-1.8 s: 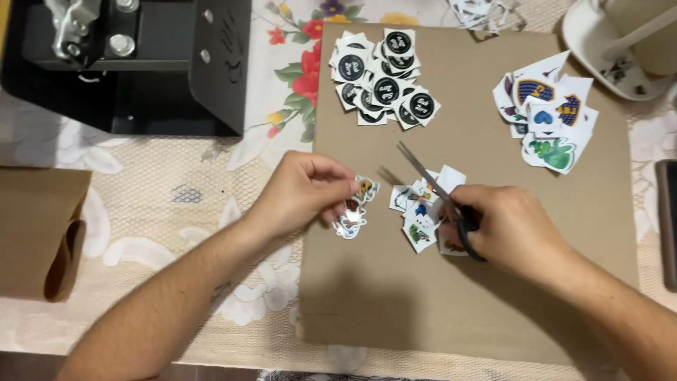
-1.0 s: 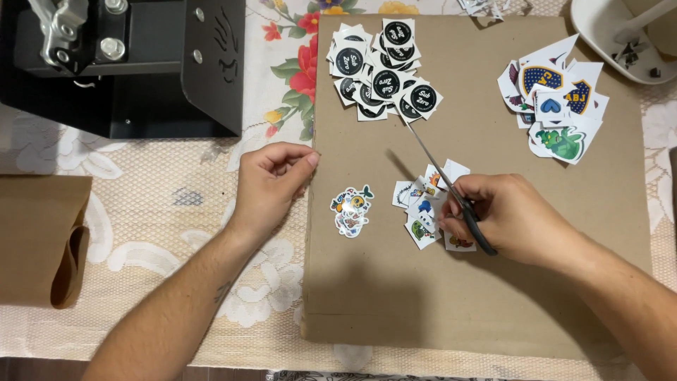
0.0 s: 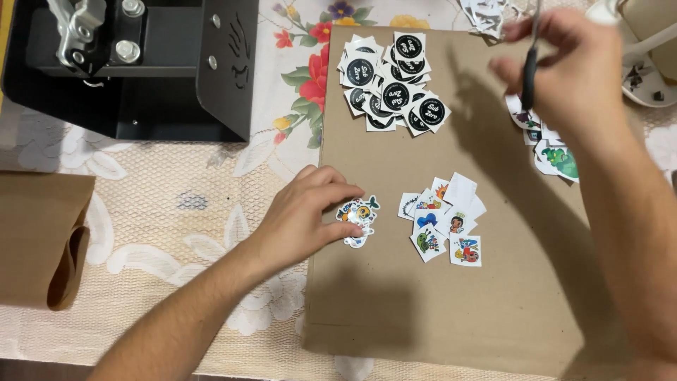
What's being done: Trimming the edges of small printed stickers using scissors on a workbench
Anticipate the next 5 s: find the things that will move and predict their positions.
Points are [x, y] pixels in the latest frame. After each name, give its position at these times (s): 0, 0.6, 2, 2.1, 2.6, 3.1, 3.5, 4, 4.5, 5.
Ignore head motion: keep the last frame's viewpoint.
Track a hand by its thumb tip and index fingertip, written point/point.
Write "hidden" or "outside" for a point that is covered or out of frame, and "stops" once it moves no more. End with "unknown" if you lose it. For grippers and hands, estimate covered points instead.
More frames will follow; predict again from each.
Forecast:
black-handled scissors: [533, 42] [464, 198] [500, 180] [513, 172] [523, 169] [524, 170] [524, 173] [517, 171] [518, 166] [513, 165]
yellow cartoon sticker: [363, 211] [392, 202] [484, 130] [505, 129] [511, 141] [516, 142] [513, 143] [506, 131] [506, 130] [502, 123]
left hand: [363, 233]/[363, 194] [397, 211]/[399, 197] [492, 135]/[486, 165] [512, 134]/[499, 166] [516, 147]/[510, 169] [519, 152]/[515, 170] [516, 150]/[508, 169] [510, 139]/[491, 162] [511, 136]/[488, 166] [509, 124]/[488, 146]
right hand: [492, 61]/[508, 37] [417, 228]/[442, 221] [450, 206]/[473, 203] [462, 197]/[490, 199] [470, 191]/[494, 199] [472, 192]/[495, 197] [472, 191]/[499, 204] [467, 197]/[488, 201] stops

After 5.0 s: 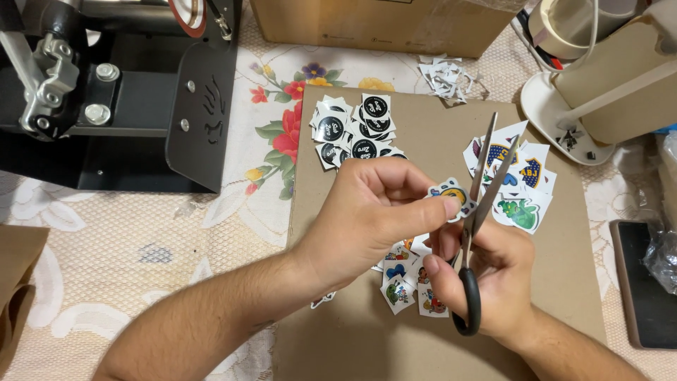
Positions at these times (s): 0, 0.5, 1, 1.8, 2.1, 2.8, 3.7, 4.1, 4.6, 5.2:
black-handled scissors: [468, 230] [463, 230] [459, 229] [473, 211] [448, 221] [472, 161] [493, 125] [540, 186] [520, 221] [502, 219]
yellow cartoon sticker: [453, 198] [448, 192] [446, 190] [354, 270] [335, 276] stops
left hand: [457, 204]/[441, 220] [453, 196]/[432, 211] [449, 190]/[433, 197] [360, 276]/[350, 271] [344, 282]/[339, 243] [455, 89]/[448, 104] [469, 78]/[453, 54] [451, 58]/[460, 35] [457, 53]/[467, 40] [398, 278]/[412, 255]
right hand: [428, 255]/[447, 261] [427, 256]/[447, 267] [423, 258]/[444, 269] [437, 239]/[458, 251] [424, 253]/[446, 264] [474, 191]/[474, 196] [485, 145]/[481, 149] [516, 219]/[532, 228] [486, 232]/[503, 242] [471, 227]/[491, 201]

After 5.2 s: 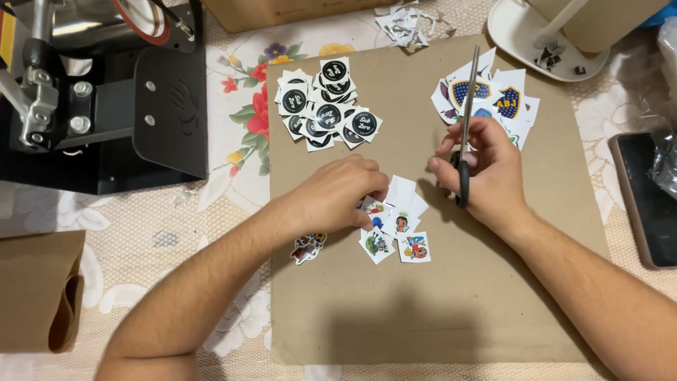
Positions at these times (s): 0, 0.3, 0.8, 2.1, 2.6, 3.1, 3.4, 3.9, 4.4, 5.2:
black-handled scissors: [463, 148] [460, 150] [448, 162] [454, 203] [462, 167] [421, 176] [424, 168] [417, 204] [389, 212] [391, 208]
blue flower sticker: [377, 221] [384, 217] [388, 216] [400, 208] [388, 198] [388, 184] [354, 188] [355, 174] [363, 175] [366, 172]
left hand: [369, 223]/[380, 200] [375, 207]/[375, 204] [381, 213]/[379, 202] [384, 197]/[388, 205] [384, 208]/[384, 207] [361, 185]/[361, 177] [356, 188]/[361, 183] [338, 186]/[337, 191] [345, 185]/[344, 199] [353, 188]/[361, 179]
right hand: [432, 163]/[451, 133] [430, 167]/[446, 142] [424, 179]/[432, 158] [415, 224]/[434, 209] [410, 193]/[441, 174] [376, 202]/[400, 191] [378, 199]/[404, 182] [374, 236]/[384, 222] [349, 242]/[374, 239] [353, 229]/[379, 233]

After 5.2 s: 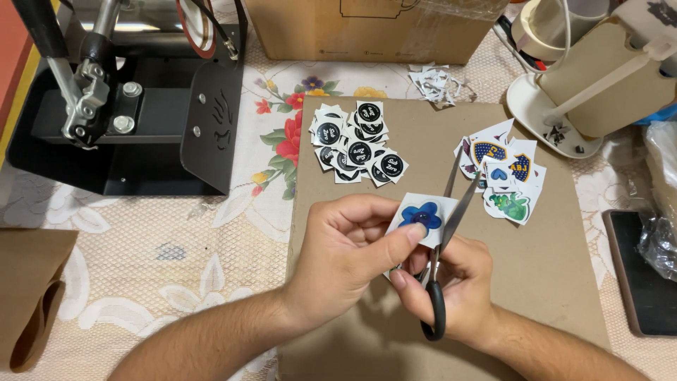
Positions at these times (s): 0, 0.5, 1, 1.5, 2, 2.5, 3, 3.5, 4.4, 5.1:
black-handled scissors: [436, 254] [433, 253] [432, 253] [431, 253] [433, 257] [426, 267] [422, 272] [425, 275] [427, 273] [440, 264]
blue flower sticker: [422, 218] [417, 220] [415, 220] [414, 220] [414, 225] [407, 230] [402, 234] [405, 244] [407, 244] [419, 240]
left hand: [420, 234]/[425, 226] [419, 223]/[416, 246] [416, 221]/[415, 244] [418, 224]/[415, 244] [417, 230]/[408, 250] [406, 236]/[399, 241] [403, 242]/[390, 246] [407, 250]/[393, 252] [409, 249]/[393, 256] [422, 246]/[410, 256]
right hand: [395, 270]/[420, 276] [395, 274]/[415, 274] [394, 274]/[414, 274] [397, 273]/[416, 275] [403, 275]/[421, 281] [398, 292]/[418, 295] [394, 298]/[416, 304] [397, 304]/[419, 300] [401, 303]/[421, 299] [410, 289]/[422, 290]

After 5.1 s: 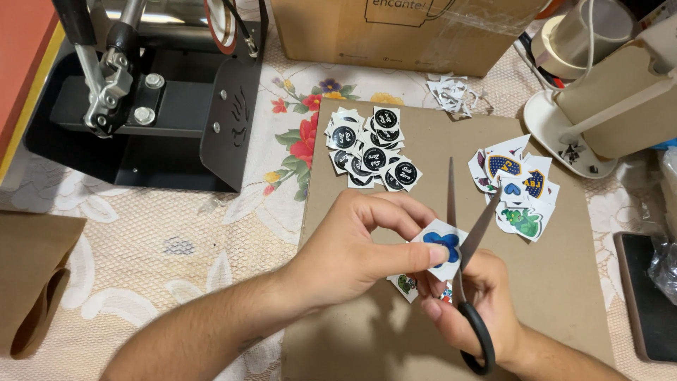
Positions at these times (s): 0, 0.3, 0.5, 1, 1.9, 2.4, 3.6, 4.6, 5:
black-handled scissors: [457, 274] [458, 272] [458, 271] [455, 273] [456, 264] [456, 263] [448, 269] [444, 279] [446, 275]
blue flower sticker: [442, 249] [443, 250] [441, 249] [436, 250] [437, 236] [434, 231] [422, 218] [418, 217] [426, 227]
left hand: [444, 255]/[431, 265] [447, 260]/[436, 265] [446, 258]/[432, 263] [445, 260]/[431, 270] [440, 247]/[437, 247] [434, 237]/[435, 230] [418, 218]/[415, 213] [422, 212]/[426, 209] [427, 221]/[424, 228]
right hand: [427, 297]/[437, 299] [427, 293]/[440, 294] [426, 294]/[440, 293] [422, 297]/[436, 298] [425, 287]/[440, 293] [424, 286]/[451, 297] [417, 293]/[444, 307] [417, 310]/[438, 310] [418, 304]/[439, 309]

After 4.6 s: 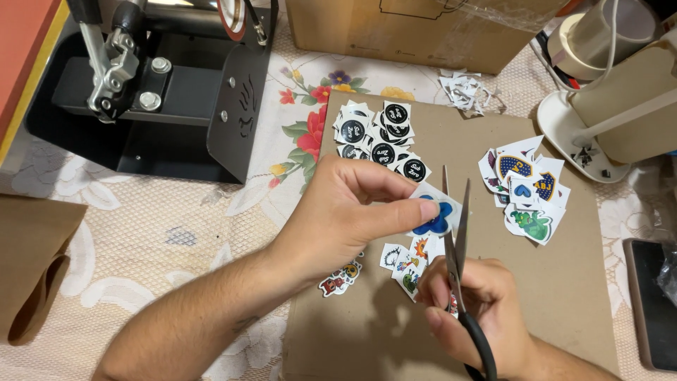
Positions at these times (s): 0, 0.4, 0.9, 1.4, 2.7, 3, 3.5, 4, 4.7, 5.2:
black-handled scissors: [455, 279] [457, 276] [458, 275] [455, 275] [456, 276] [463, 275] stops
blue flower sticker: [433, 215] [440, 226] [441, 227] [440, 226] [442, 241] [446, 242] [451, 249] [451, 243] [445, 233] [449, 233]
left hand: [437, 210]/[441, 207] [442, 220]/[438, 227] [443, 220]/[441, 225] [441, 217]/[440, 215] [447, 237]/[439, 234] [449, 240]/[442, 240] [451, 251]/[445, 254] [451, 245]/[443, 247] [443, 229]/[438, 226] [445, 228]/[439, 232]
right hand: [426, 310]/[447, 310] [427, 304]/[448, 309] [426, 301]/[449, 307] [423, 301]/[446, 310] [430, 305]/[446, 305] [434, 302]/[448, 302] [436, 297]/[451, 302] [437, 295]/[455, 301] [434, 292]/[462, 304] [436, 299]/[450, 301]

